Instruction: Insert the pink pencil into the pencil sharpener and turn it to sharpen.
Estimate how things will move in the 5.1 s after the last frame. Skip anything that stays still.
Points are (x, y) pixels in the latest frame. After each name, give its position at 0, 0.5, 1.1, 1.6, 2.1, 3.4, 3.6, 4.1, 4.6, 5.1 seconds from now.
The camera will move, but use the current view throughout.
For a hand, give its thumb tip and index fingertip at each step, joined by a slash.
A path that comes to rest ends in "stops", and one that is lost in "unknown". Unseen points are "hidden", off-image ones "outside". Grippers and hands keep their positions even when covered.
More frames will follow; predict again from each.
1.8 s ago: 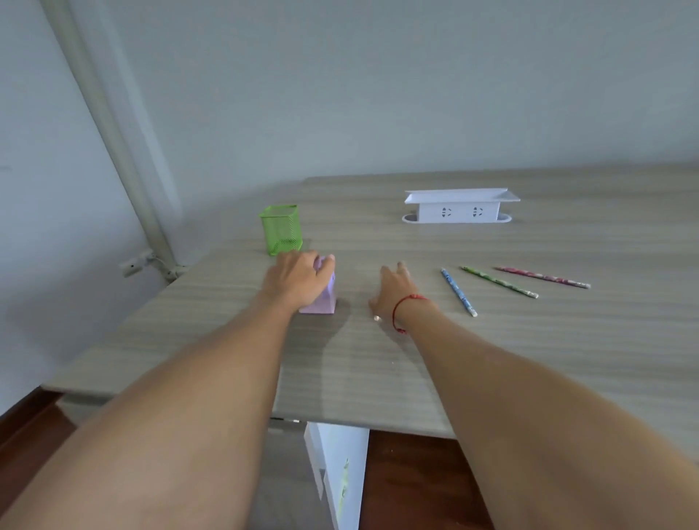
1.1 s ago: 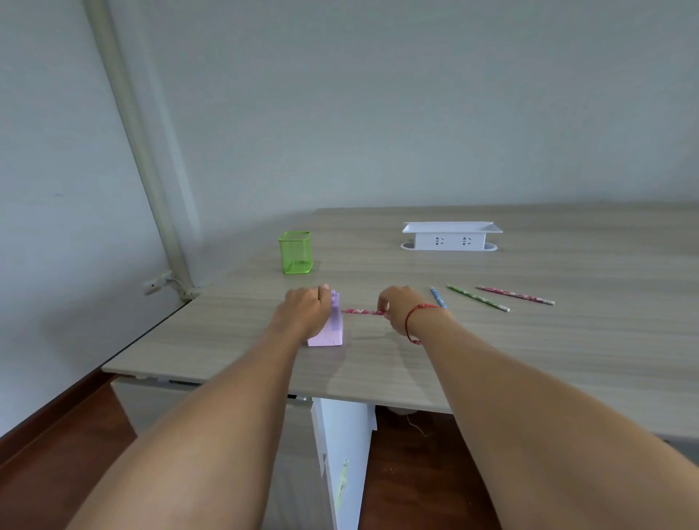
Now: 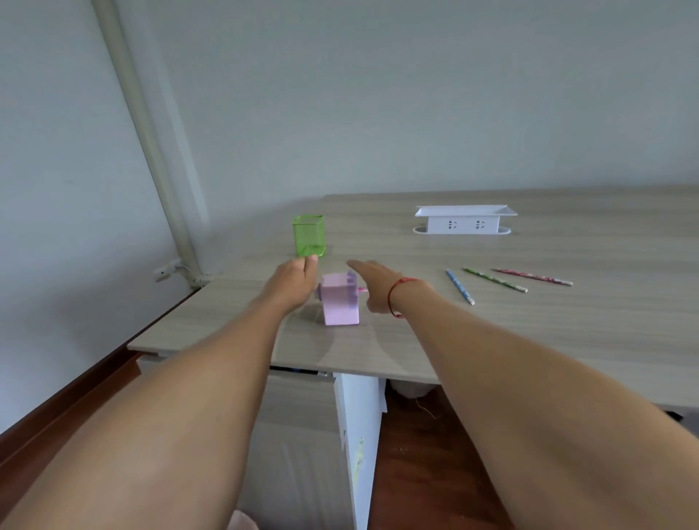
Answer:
left hand: (312, 255)/(310, 277) (314, 400)/(303, 319) (300, 301)/(308, 299) (292, 292)/(302, 292) (301, 279)/(297, 282) (306, 268)/(303, 274) (303, 271)/(298, 279) (303, 292)/(294, 300) (303, 305)/(297, 309) (302, 306)/(297, 306)
right hand: (372, 298)/(350, 261) (333, 304)/(333, 277) (318, 303)/(324, 285) (324, 320)/(322, 282) (322, 315)/(324, 280) (319, 301)/(324, 277) (317, 306)/(325, 277) (316, 309)/(323, 277) (317, 309)/(324, 280) (313, 304)/(323, 281)

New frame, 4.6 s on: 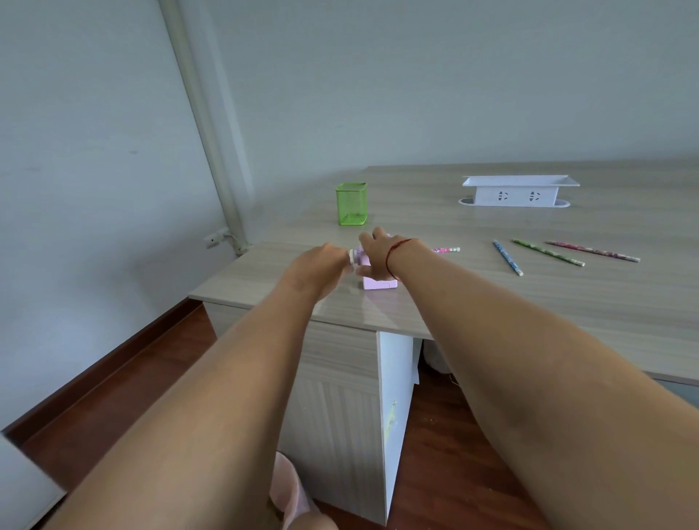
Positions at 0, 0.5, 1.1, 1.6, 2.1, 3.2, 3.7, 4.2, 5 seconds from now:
left hand: (346, 263)/(340, 267) (345, 264)/(339, 265) (344, 253)/(339, 256) (348, 236)/(335, 241) (349, 279)/(342, 283) (346, 225)/(338, 230) (343, 254)/(339, 255) (350, 255)/(342, 260) (350, 277)/(342, 283)

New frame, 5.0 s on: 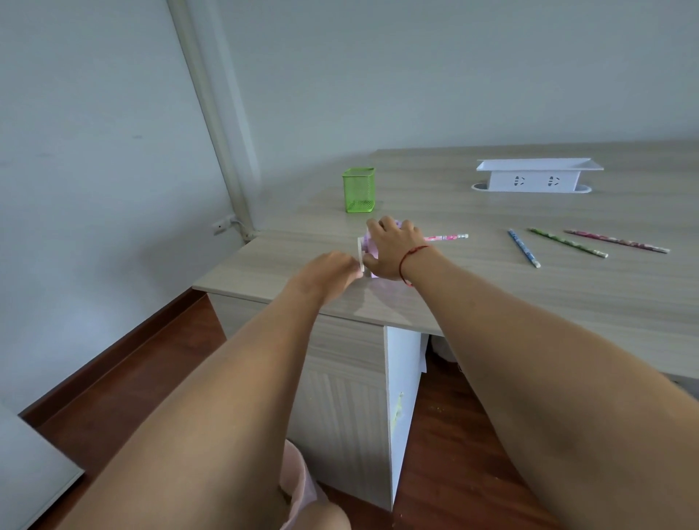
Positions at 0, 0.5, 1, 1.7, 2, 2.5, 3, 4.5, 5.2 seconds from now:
left hand: (357, 268)/(349, 274) (354, 248)/(348, 250) (358, 227)/(350, 234) (357, 252)/(353, 253) (354, 215)/(348, 223) (349, 248)/(348, 253) (352, 243)/(350, 244) (338, 235)/(346, 233) (353, 264)/(348, 265)

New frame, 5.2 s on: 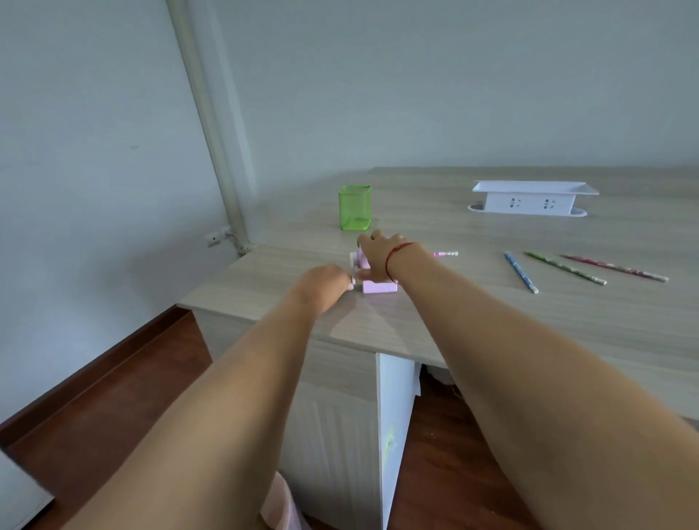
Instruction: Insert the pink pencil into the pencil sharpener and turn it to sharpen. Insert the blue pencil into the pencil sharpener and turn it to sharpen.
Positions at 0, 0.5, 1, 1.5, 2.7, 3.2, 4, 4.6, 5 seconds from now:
pink patterned pencil: (441, 254) (409, 257) (404, 257) (495, 264) (507, 283) stops
blue patterned pencil: (521, 272) (521, 272) (521, 272) hidden (509, 265) (470, 271) (457, 265) (448, 262) (434, 264)
lilac crank pencil sharpener: (377, 270) (380, 264) (387, 268) (390, 272) (413, 272) stops
left hand: (346, 283)/(341, 283) (343, 270)/(342, 273) (381, 235)/(383, 252) (380, 236)/(380, 256) (403, 234)/(401, 252) (401, 237)/(399, 253) (400, 239)/(400, 258) (406, 235)/(403, 253) (409, 235)/(403, 251)
right hand: (356, 274)/(366, 242) (411, 276)/(411, 258) (409, 254)/(402, 255) (498, 261)/(495, 264) (537, 273)/(529, 266) (505, 271)/(478, 264) (471, 258)/(463, 262) (463, 256)/(458, 262) (447, 259)/(439, 262)

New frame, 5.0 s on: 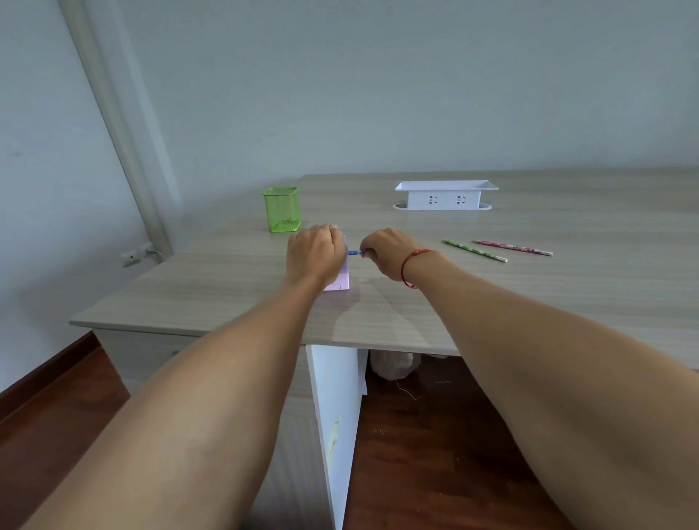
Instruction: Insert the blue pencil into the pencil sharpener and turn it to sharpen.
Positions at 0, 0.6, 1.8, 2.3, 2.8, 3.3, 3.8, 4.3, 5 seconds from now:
blue patterned pencil: (357, 252) (386, 242) stops
lilac crank pencil sharpener: (337, 267) (328, 267) (328, 266) (325, 267) (326, 261) stops
left hand: (332, 228)/(328, 246) (292, 279)/(301, 282) (296, 233)/(290, 237) (282, 271)/(287, 271) (295, 258)/(294, 257) (294, 225)/(288, 230) (286, 273)/(292, 270) (288, 256)/(289, 256) (292, 230)/(287, 231)
right hand: (371, 250)/(365, 254) (344, 268)/(320, 240) (311, 251)/(323, 242) (308, 250)/(319, 241) (314, 256)/(321, 240) (310, 244)/(318, 234) stops

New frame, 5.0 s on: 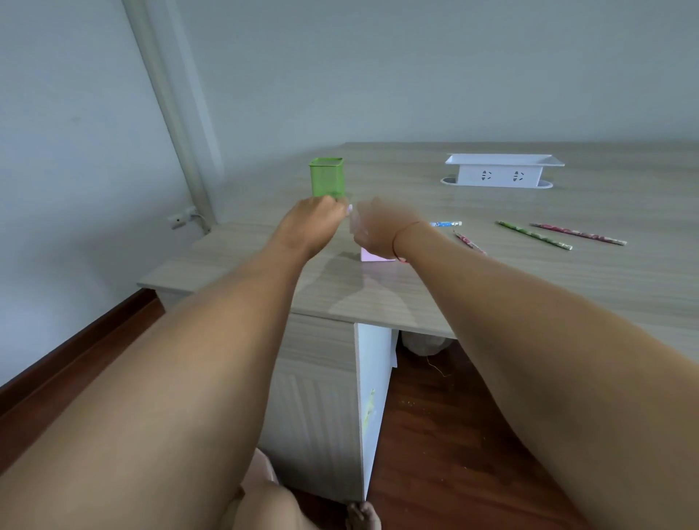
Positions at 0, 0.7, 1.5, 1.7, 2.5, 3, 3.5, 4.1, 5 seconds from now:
left hand: (343, 207)/(336, 207) (344, 254)/(335, 257) (343, 201)/(336, 209) (345, 205)/(334, 214) (335, 230)/(339, 231) (332, 201)/(331, 207) (335, 244)/(339, 246) (345, 249)/(336, 253) (340, 220)/(346, 222)

